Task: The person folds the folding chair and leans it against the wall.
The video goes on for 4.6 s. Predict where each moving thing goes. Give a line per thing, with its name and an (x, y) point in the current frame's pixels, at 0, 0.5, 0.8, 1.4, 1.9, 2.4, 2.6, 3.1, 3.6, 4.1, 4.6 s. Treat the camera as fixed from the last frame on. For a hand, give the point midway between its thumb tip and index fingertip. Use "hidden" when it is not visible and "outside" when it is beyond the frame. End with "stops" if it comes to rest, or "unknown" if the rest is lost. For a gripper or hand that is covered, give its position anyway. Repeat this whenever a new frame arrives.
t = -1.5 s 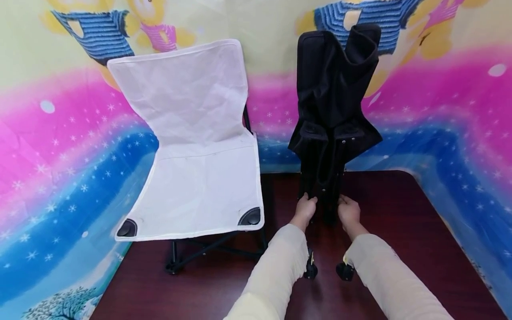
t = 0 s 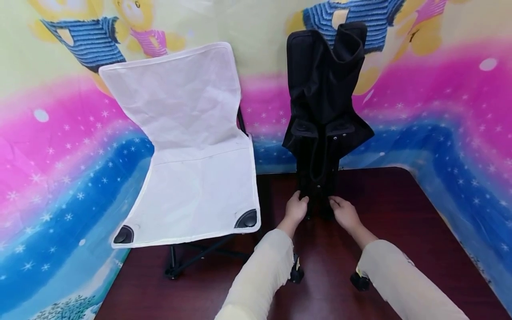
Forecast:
left hand: (306, 192) (305, 197) (306, 198) (308, 202) (308, 212) (298, 217) (290, 218) (269, 219) (246, 223) (228, 227) (209, 232)
right hand: (335, 198) (329, 202) (329, 203) (328, 207) (324, 211) (319, 215) (316, 216) (307, 219) (300, 221) (288, 222) unknown

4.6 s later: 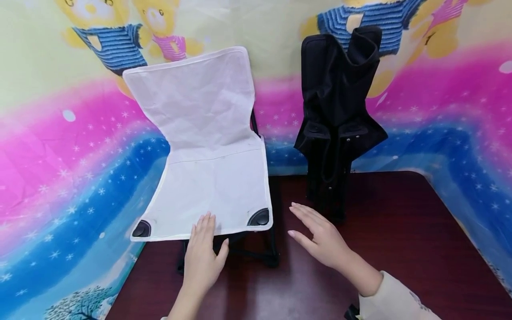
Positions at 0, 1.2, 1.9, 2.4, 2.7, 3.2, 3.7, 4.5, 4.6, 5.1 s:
left hand: (223, 228) (183, 233) (166, 235) (157, 238) (155, 237) (149, 237) (143, 236) (139, 235) (140, 234) (139, 230)

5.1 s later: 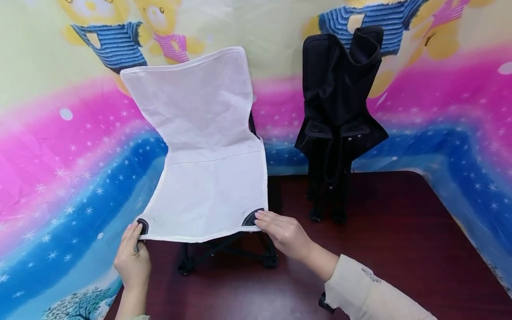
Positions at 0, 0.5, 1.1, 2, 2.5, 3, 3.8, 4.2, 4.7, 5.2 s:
white folding chair: (210, 162) (211, 161) (212, 161) (213, 162) (214, 162) (216, 163) (219, 164) stops
left hand: (138, 231) (139, 228) (141, 224) (146, 220) (149, 217) (152, 215) (156, 213) (158, 210) (162, 207) (165, 205)
right hand: (262, 226) (262, 223) (260, 220) (260, 214) (259, 212) (259, 209) (257, 208) (256, 205) (255, 204) (254, 202)

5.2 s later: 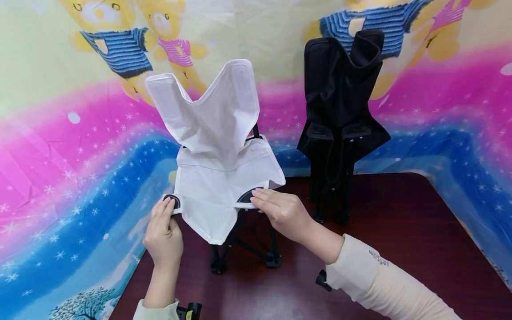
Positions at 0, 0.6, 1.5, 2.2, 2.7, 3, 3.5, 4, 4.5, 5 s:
left hand: (170, 206) (174, 204) (181, 201) (188, 197) (196, 195) (198, 194) (202, 193) (205, 191) (208, 190) (211, 189)
right hand: (256, 202) (256, 202) (255, 200) (255, 197) (254, 197) (254, 197) (252, 196) (251, 195) (249, 193) unknown

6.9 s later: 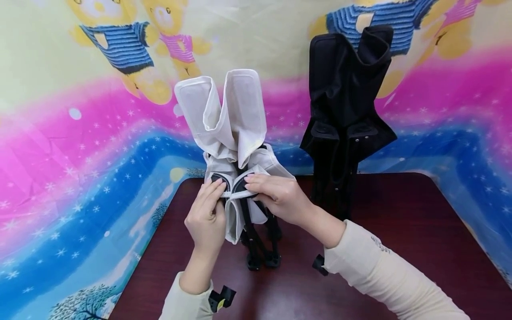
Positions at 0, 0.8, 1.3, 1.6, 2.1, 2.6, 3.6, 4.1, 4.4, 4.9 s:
left hand: (221, 189) (220, 193) (214, 194) (208, 197) (210, 211) (219, 222) (233, 238) (242, 241) (246, 241) (246, 244)
right hand: (252, 193) (253, 197) (257, 200) (265, 204) (271, 212) (277, 219) (279, 232) stops

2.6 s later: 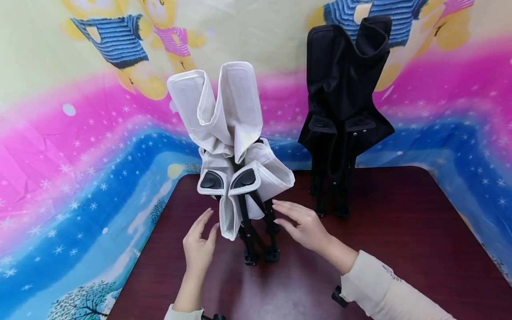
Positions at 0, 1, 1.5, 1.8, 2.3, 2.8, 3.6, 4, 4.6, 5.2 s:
white folding chair: (234, 164) (234, 164) (234, 164) (234, 164) (234, 164) (235, 163) (236, 160) (238, 155) (240, 152) (241, 149)
left hand: (217, 218) (231, 234) (241, 237) (244, 237) (244, 239) (245, 236) (246, 229) (248, 223) (248, 219) (249, 216)
right hand: (275, 215) (278, 227) (278, 227) (277, 229) (276, 228) (274, 227) (273, 223) (274, 217) (276, 214) (276, 207)

